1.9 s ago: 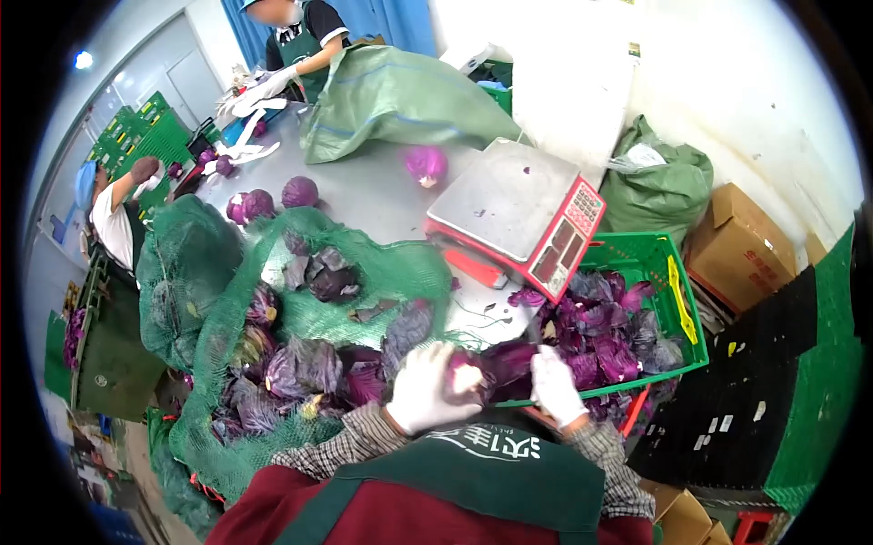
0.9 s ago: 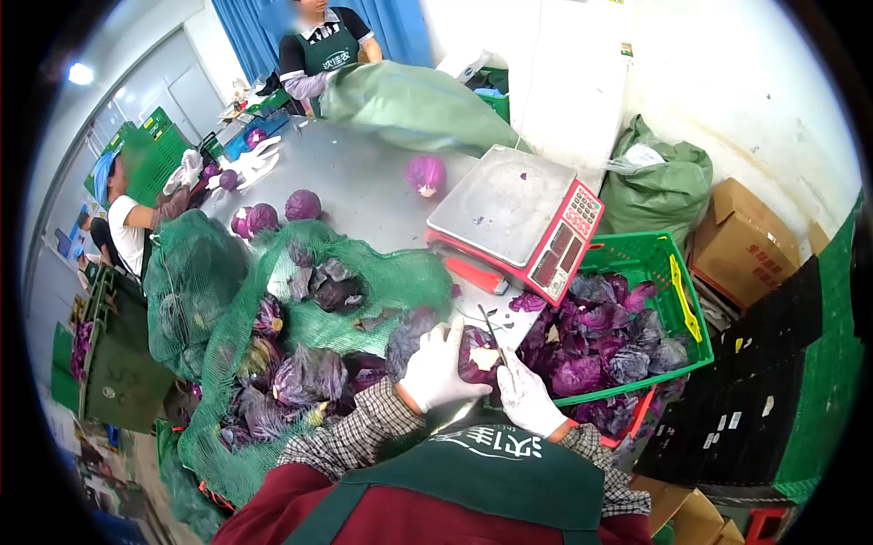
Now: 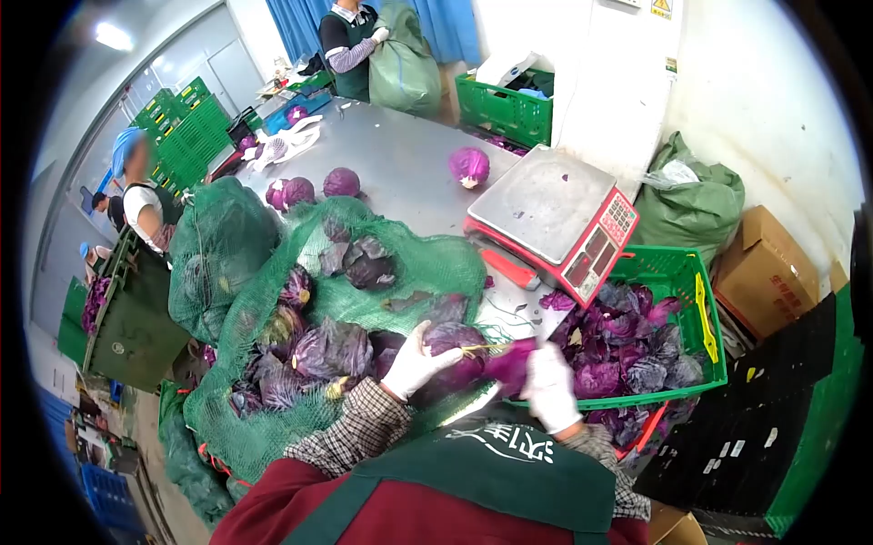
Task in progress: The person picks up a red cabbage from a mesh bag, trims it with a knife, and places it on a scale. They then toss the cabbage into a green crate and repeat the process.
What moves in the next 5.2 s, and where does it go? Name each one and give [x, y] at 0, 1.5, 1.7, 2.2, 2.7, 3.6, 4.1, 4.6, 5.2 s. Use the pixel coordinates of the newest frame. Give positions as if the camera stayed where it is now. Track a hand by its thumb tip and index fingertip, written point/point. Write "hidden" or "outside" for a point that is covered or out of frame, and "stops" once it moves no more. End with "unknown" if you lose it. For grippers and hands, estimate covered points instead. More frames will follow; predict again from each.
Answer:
red cabbage: [452, 357] [495, 356] [499, 358] [503, 361] [512, 362] [467, 354] [479, 352] [477, 346] [487, 362]
curved knife: [537, 335] [517, 330] [514, 333] [516, 343] [512, 321] [627, 331] [505, 325] [513, 313] [578, 326]
left hand: [454, 354]/[427, 322] [495, 383]/[487, 321] [503, 387]/[490, 324] [514, 389]/[491, 330] [524, 384]/[498, 325] [458, 357]/[444, 326] [479, 344]/[467, 317] [472, 325]/[469, 312] [480, 353]/[491, 313]
right hand: [543, 363]/[546, 357] [528, 374]/[527, 355] [524, 375]/[527, 353] [520, 386]/[531, 356] [521, 375]/[526, 349] [611, 353]/[626, 340] [502, 364]/[511, 336] [511, 354]/[512, 338] [564, 361]/[572, 343]

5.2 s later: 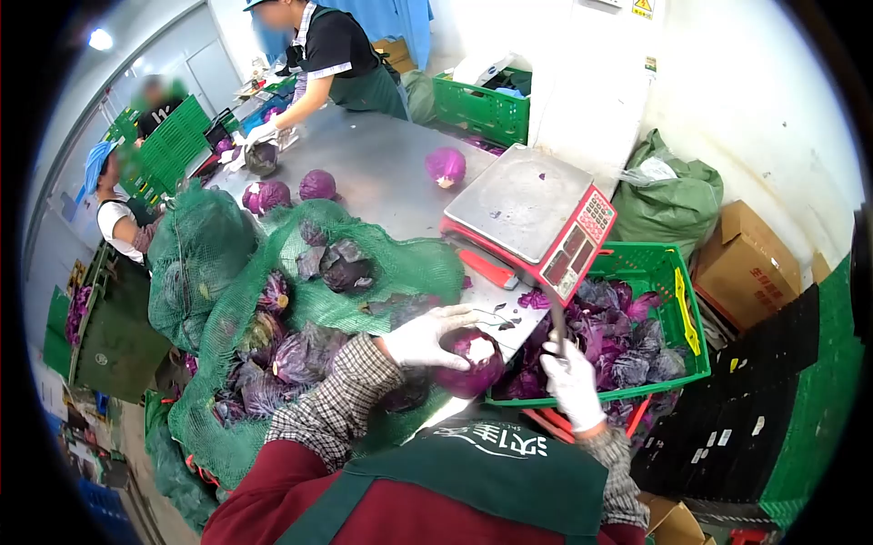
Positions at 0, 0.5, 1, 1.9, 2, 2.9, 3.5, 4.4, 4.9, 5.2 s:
red cabbage: [468, 362] [470, 357] [474, 357] [431, 371] [423, 365] [451, 347] [445, 361] [466, 356] [468, 359] [451, 357]
curved knife: [558, 324] [483, 333] [476, 327] [529, 312] [595, 306] [536, 329] [508, 340] [490, 342] [489, 329] [572, 321]
left hand: [461, 354]/[470, 314] [478, 386]/[451, 313] [482, 381]/[458, 316] [420, 350]/[420, 342] [407, 338]/[421, 339] [427, 327]/[443, 330] [461, 344]/[486, 342] [466, 383]/[464, 312] [476, 384]/[448, 325] [449, 372]/[435, 326]
right hand: [545, 360]/[553, 341] [502, 370]/[501, 350] [489, 362]/[493, 346] [531, 356]/[530, 345] [593, 334]/[581, 349] [533, 345]/[536, 339] [498, 384]/[506, 349] [478, 376]/[489, 342] [493, 366]/[496, 358] [567, 352]/[564, 351]

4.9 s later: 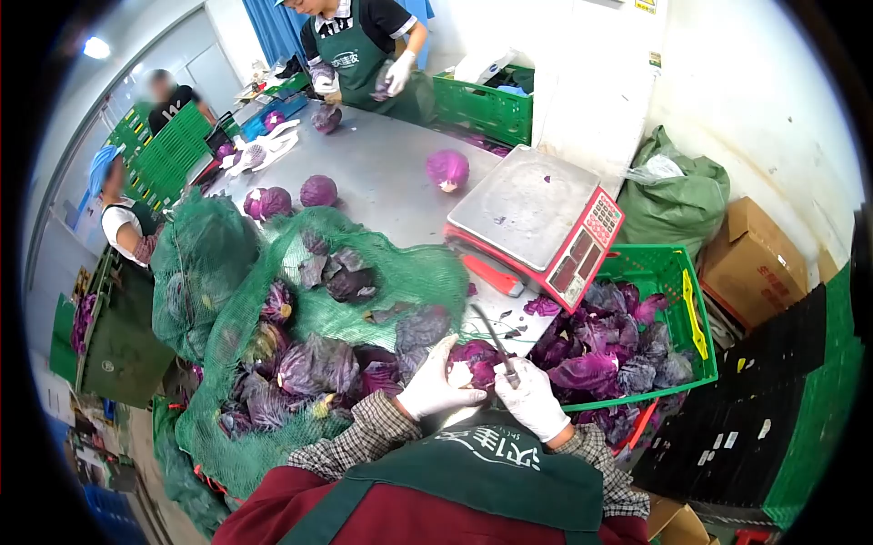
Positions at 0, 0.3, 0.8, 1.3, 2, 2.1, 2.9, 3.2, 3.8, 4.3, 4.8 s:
red cabbage: [473, 368] [456, 367] [424, 338] [275, 205] [271, 215] stops
red cabbage: hidden hidden hidden hidden hidden hidden [332, 247] [315, 249] [290, 322] [497, 359] [481, 351]
curved knife: [494, 341] [578, 330] [557, 330] [480, 338] [468, 319] [471, 321] [466, 315] [486, 330] [476, 322] [537, 324] [525, 373]
left hand: [481, 396]/[452, 336] [453, 384]/[439, 336] [461, 357]/[470, 327] [239, 205]/[265, 204] [273, 197]/[284, 202] [303, 218]/[304, 235] [342, 224]/[308, 219] [316, 222]/[301, 226] [260, 310]/[279, 301] [473, 367]/[478, 345] [491, 382]/[469, 310]
right hand: [498, 378]/[501, 371] [573, 361]/[571, 360] [537, 366]/[533, 357] [484, 376]/[482, 370] [468, 354]/[472, 357] [471, 356]/[475, 359] [468, 353]/[469, 356] [486, 372]/[483, 370] [475, 356]/[480, 357] [517, 362]/[527, 341] [521, 389]/[523, 385]

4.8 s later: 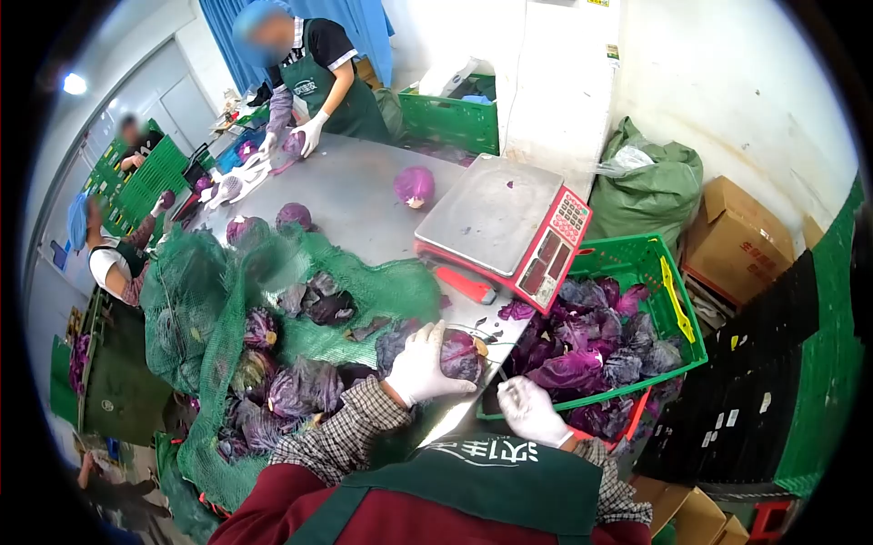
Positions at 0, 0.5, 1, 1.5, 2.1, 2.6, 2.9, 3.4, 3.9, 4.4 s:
red cabbage: [456, 360] [462, 350] [442, 371] [446, 366] [452, 363] [434, 383] [443, 373] [446, 367] [436, 351] [441, 372]
curved knife: [502, 377] [482, 348] [478, 353] [475, 349] [472, 344] [609, 335] [474, 341] [469, 341] [463, 340] [458, 339]
left hand: [468, 388]/[440, 321] [477, 377]/[445, 317] [448, 411]/[415, 341] [458, 400]/[429, 327] [471, 383]/[434, 330] [432, 417]/[406, 358] [438, 403]/[419, 344] [446, 400]/[437, 342] [450, 374]/[440, 351] [443, 405]/[442, 335]
right hand: [499, 393]/[502, 389] [496, 380]/[501, 377] [481, 375]/[478, 347] [504, 376]/[511, 352] [470, 363]/[472, 334] [602, 349]/[590, 354] [508, 374]/[513, 343] [475, 375]/[473, 360] [502, 373]/[508, 346] [461, 364]/[460, 358]

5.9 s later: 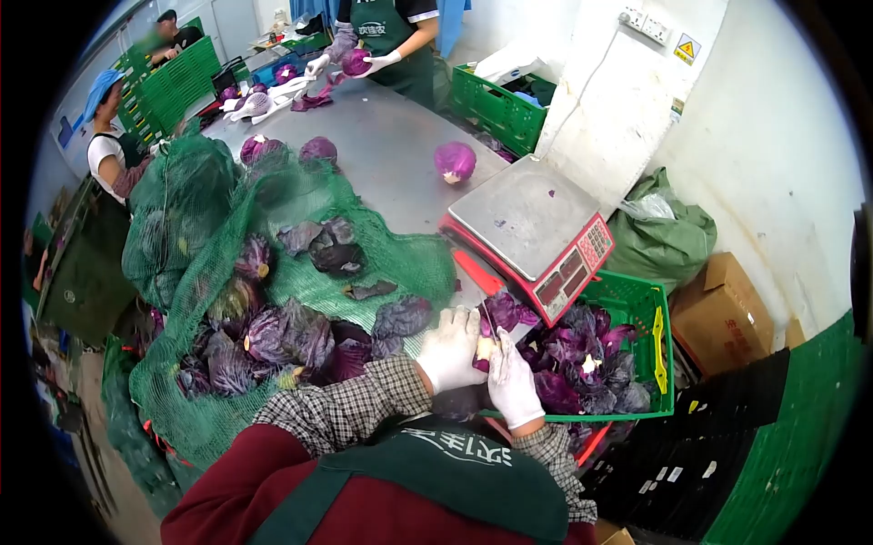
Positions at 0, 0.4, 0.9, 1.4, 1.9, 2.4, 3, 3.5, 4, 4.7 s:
red cabbage: [477, 343] [444, 358] [423, 363] [415, 363] [455, 356] [432, 358] [448, 395] [452, 397] [445, 364] [436, 334]
curved knife: [491, 323] [508, 324] [609, 369] [482, 370] [539, 361] [566, 353] [520, 346] [519, 336] [578, 357] [545, 346]
left hand: [482, 370]/[471, 310] [447, 394]/[427, 326] [429, 382]/[411, 324] [424, 386]/[396, 325] [441, 378]/[454, 328] [447, 400]/[449, 330] [420, 433]/[482, 341] [434, 443]/[491, 339] [433, 403]/[440, 299] [399, 306]/[446, 321]
right hand: [493, 354]/[498, 337] [496, 378]/[504, 352] [589, 383]/[606, 369] [468, 408]/[472, 387] [517, 398]/[537, 369] [546, 384]/[551, 374] [497, 401]/[499, 383] [489, 403]/[489, 381] [547, 391]/[550, 387] [530, 372]/[545, 345]

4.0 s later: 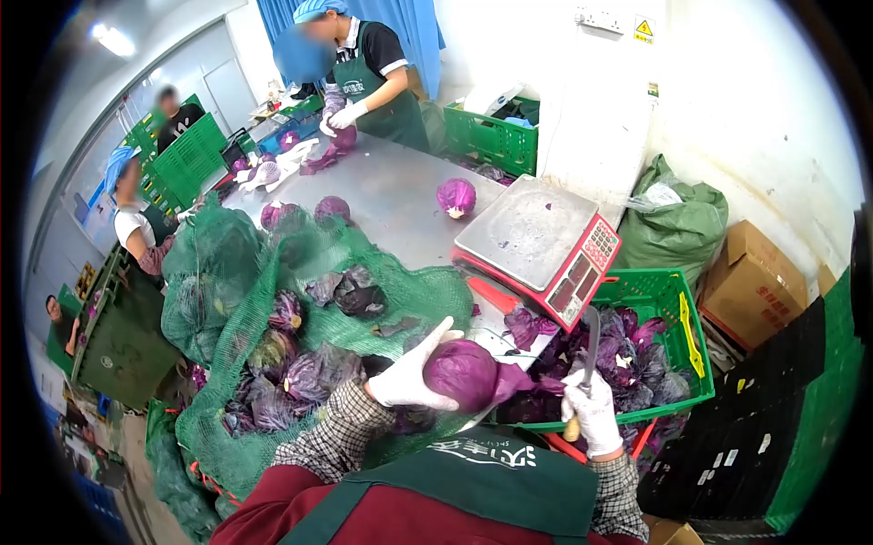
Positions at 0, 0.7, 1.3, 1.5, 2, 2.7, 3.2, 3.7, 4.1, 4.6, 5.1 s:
red cabbage: [461, 376] [454, 353] [455, 379] [467, 377] [490, 360] [496, 349] [466, 376] [475, 387] [466, 376] stops
curved knife: [591, 352] [557, 347] [528, 358] [495, 375] [510, 352] [504, 326] [487, 349] [578, 345] [606, 359] [466, 363] [467, 364]
left hand: [454, 413]/[450, 319] [416, 332]/[463, 340] [429, 353]/[464, 369] [452, 373]/[459, 379] [501, 390]/[472, 332] [510, 378]/[481, 325] [470, 374]/[448, 347] [476, 397]/[470, 353] [455, 365]/[456, 355] [467, 357]/[466, 355] [462, 351]/[462, 355]
right hand: [566, 389]/[568, 386] [547, 374]/[558, 346] [532, 388]/[536, 365] [487, 397]/[495, 367] [506, 380]/[516, 355] [517, 351]/[517, 344] [497, 383]/[497, 362] [577, 362]/[564, 364] [591, 374]/[598, 359] [475, 391]/[478, 373] [477, 385]/[481, 372]

